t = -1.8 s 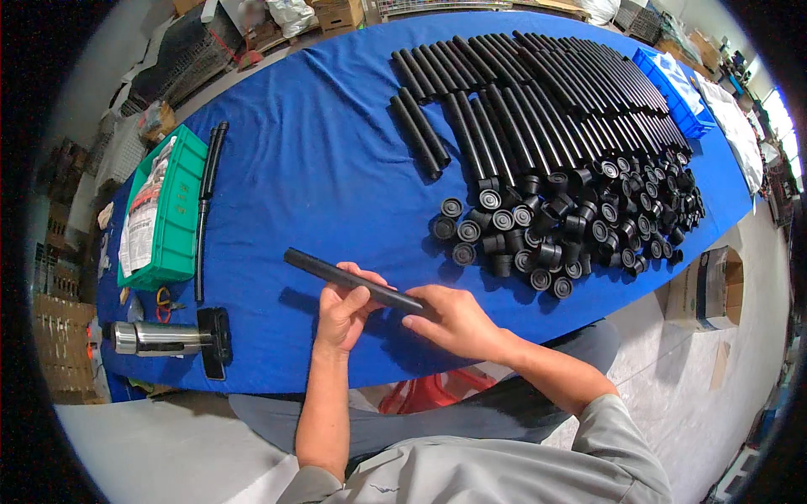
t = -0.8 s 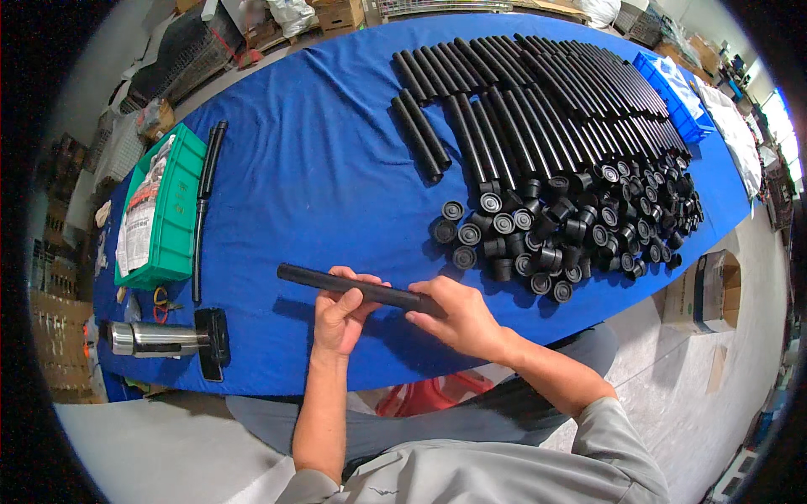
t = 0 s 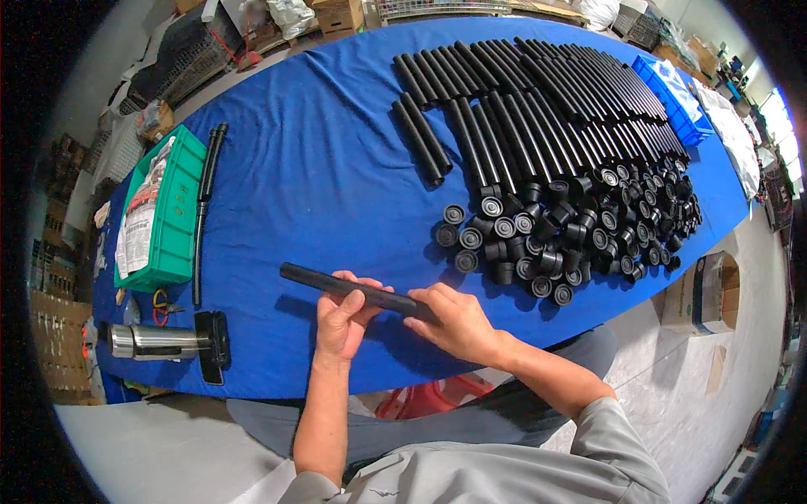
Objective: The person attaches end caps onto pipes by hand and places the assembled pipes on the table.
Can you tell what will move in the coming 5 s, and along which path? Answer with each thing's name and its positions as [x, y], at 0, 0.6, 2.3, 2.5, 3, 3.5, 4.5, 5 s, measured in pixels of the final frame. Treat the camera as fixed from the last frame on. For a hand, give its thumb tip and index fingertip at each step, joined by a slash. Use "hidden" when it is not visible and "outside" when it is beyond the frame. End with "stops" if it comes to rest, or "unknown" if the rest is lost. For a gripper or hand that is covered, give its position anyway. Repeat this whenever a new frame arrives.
black pipe with end cap: [359, 291] [364, 289] [365, 290] [365, 291] [367, 290] [362, 292] [368, 287] [238, 231]
left hand: [358, 293]/[354, 276] [360, 292]/[354, 272] [362, 292]/[357, 276] [361, 294]/[357, 276] [361, 292]/[356, 275] [357, 292]/[355, 276] [368, 300]/[363, 284] [258, 243]/[248, 227]
right hand: [409, 321]/[412, 295] [411, 319]/[413, 292] [413, 319]/[414, 294] [413, 317]/[413, 304] [414, 316]/[416, 295] [413, 323]/[414, 300] [430, 304]/[427, 291] [416, 330]/[421, 268]

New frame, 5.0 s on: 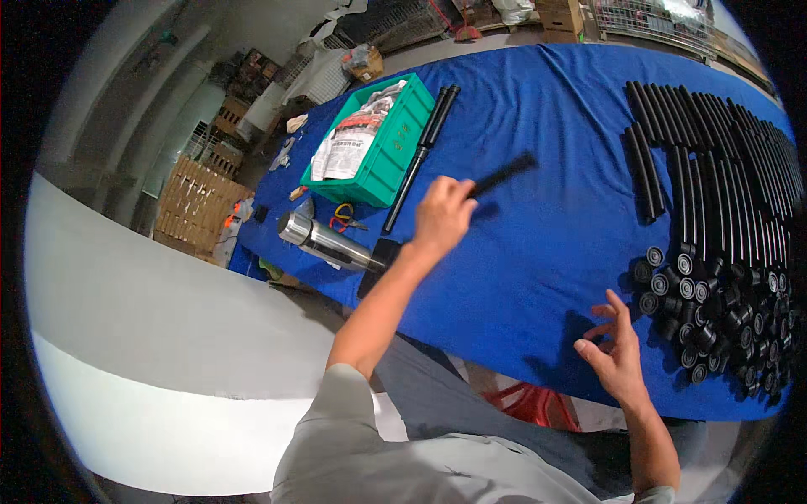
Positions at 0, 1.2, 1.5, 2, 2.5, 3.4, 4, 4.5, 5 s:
black pipe with end cap: [479, 188] [412, 169] [420, 156] [408, 192] stops
black pipe: [642, 173] [642, 173] [642, 173] [643, 177] [587, 187] [537, 249] [548, 360] [547, 382] [537, 390]
black round end cap: [648, 302] [648, 302] [648, 302] [648, 302] [648, 302] [621, 305] [617, 315] stops
left hand: [472, 205]/[469, 187] [407, 191]/[399, 189] [441, 176]/[431, 159] [615, 190]/[644, 166] [585, 193]/[570, 160] [530, 256]/[534, 238] [512, 369]/[512, 335] [496, 394]/[507, 373] [496, 396]/[505, 393]
right hand: [578, 343]/[608, 291] [566, 352]/[575, 324] [553, 353]/[560, 331] [554, 357]/[559, 337] [595, 332]/[606, 328] [601, 327]/[612, 293] [547, 375]/[547, 347] [541, 398]/[531, 370] [529, 408]/[526, 384]

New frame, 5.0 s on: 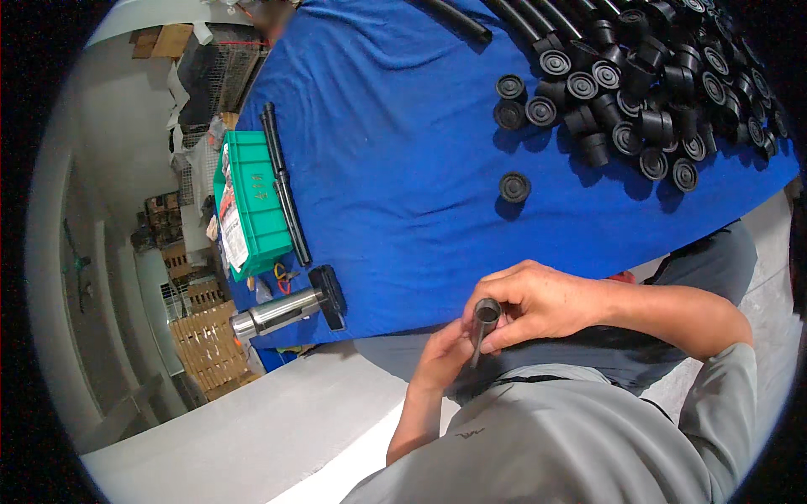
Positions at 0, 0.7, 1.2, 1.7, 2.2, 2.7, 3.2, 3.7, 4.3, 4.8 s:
black pipe: [482, 329] [435, 314] [490, 340] [479, 350] [485, 346] [462, 353] [384, 265] [398, 204] stops
left hand: [475, 339]/[487, 327] [432, 338]/[455, 307] [495, 356]/[491, 323] [483, 347]/[496, 334] [483, 340]/[506, 332] [457, 350]/[471, 330] [416, 256]/[417, 231] [450, 195]/[429, 172] [463, 188]/[443, 176] [462, 184]/[444, 177]
right hand: [489, 349]/[472, 326] [494, 334]/[468, 299] [499, 364]/[460, 344] [493, 351]/[465, 330] [487, 349]/[484, 327] [485, 334]/[471, 308] [499, 225]/[489, 182] [506, 193]/[504, 171] [514, 190]/[506, 166] [508, 190]/[504, 163]

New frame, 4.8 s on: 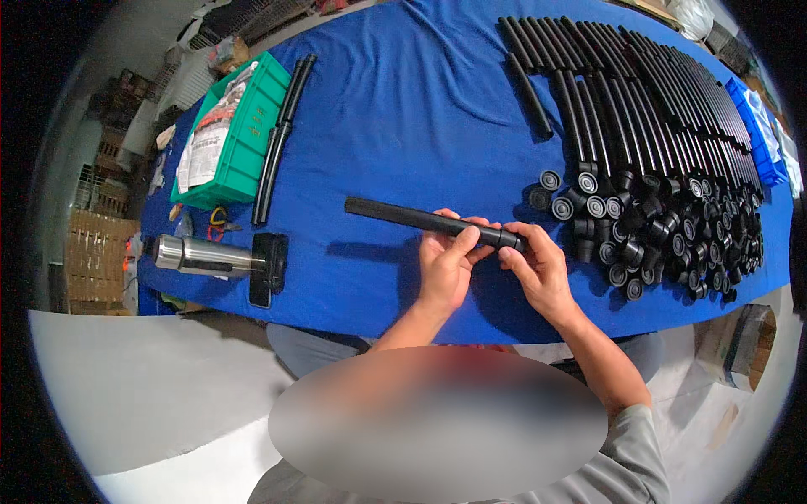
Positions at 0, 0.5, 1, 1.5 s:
black pipe: [426, 220] [436, 233] stops
black round end cap: [513, 241] [516, 254] [512, 258] hidden
left hand: [471, 229]/[456, 217] [426, 226]/[426, 212] stops
right hand: [502, 251]/[506, 230] [495, 259]/[504, 237] [491, 268]/[501, 243] [486, 268]/[497, 243]

